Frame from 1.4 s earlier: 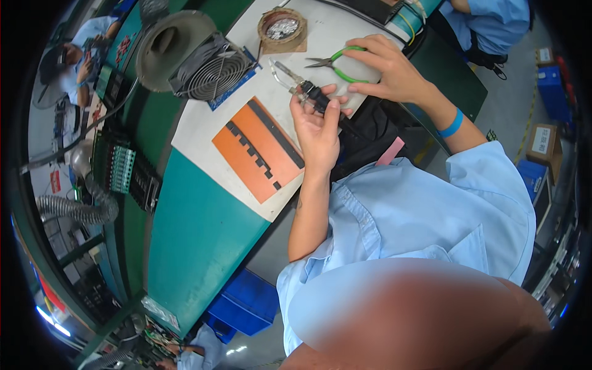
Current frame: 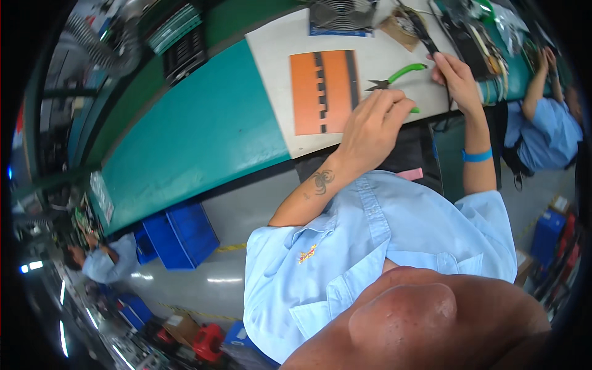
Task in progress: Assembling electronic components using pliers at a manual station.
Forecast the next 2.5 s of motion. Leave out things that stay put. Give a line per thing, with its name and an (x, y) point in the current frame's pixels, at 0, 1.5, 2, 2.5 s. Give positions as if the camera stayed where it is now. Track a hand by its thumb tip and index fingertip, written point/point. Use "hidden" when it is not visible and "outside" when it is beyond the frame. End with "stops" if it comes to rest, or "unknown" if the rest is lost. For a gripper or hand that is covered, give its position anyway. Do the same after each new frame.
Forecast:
green-handled pliers: (390, 84) (198, 95) (196, 81) (197, 81)
left hand: (401, 114)/(407, 104) (203, 105)/(207, 102) (205, 94)/(202, 97) (220, 89)/(211, 83)
right hand: (436, 57)/(426, 61) (221, 52)/(214, 46) (211, 60)/(215, 51) (208, 51)/(215, 46)

